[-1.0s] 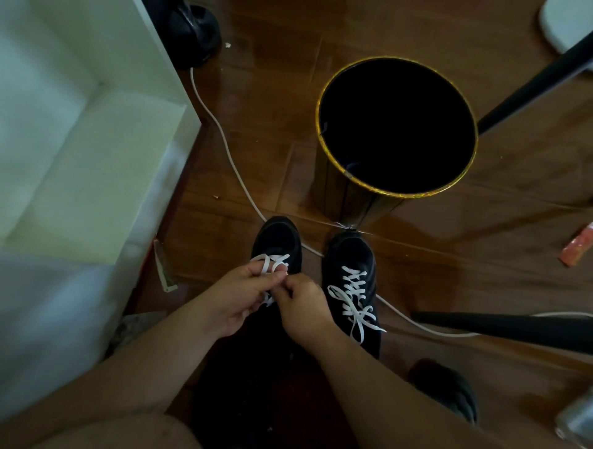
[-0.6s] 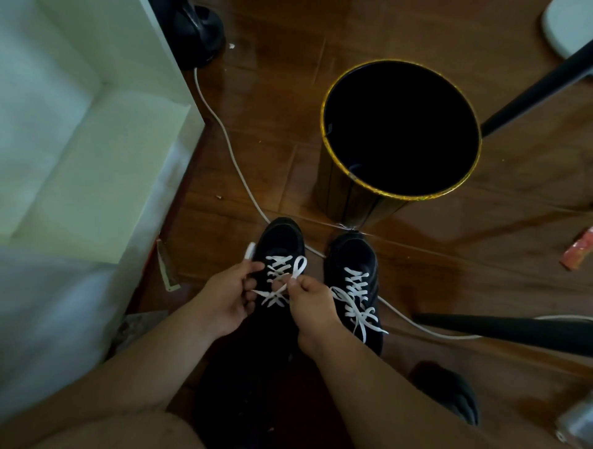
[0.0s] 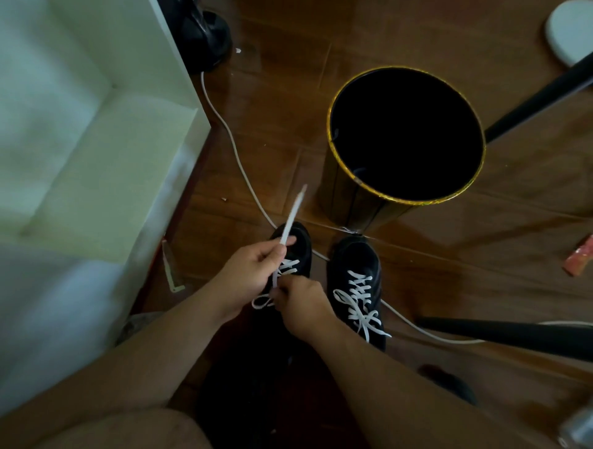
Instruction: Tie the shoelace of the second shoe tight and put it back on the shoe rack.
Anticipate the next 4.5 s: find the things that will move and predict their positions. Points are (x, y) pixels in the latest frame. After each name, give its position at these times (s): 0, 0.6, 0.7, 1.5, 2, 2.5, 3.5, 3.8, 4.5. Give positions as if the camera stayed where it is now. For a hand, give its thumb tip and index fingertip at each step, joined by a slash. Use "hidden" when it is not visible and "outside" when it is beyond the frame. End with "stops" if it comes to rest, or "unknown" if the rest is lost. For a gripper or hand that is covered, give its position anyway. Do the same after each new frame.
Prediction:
black sneaker with white laces: (283, 282) (283, 283) (283, 283) (283, 287) (283, 290) (286, 293) (129, 154) (105, 166) (64, 146)
black sneaker with white laces: (357, 300) (357, 300) (357, 300) (357, 300) (357, 300) (357, 307) (164, 154) (136, 159) (115, 148)
left hand: (282, 246)/(293, 241) (275, 290)/(274, 298) (274, 289)/(267, 297) (242, 286)/(245, 299) (244, 286)/(247, 302) (286, 345)/(272, 302) (100, 177)/(97, 174) (51, 183)/(73, 184) (123, 164)/(82, 143)
right hand: (276, 290)/(276, 299) (279, 288)/(273, 280) (280, 294)/(273, 289) (302, 314)/(297, 307) (325, 326)/(317, 328) (366, 359)/(377, 330) (187, 197)/(214, 161) (159, 198)/(186, 168) (147, 219)/(152, 178)

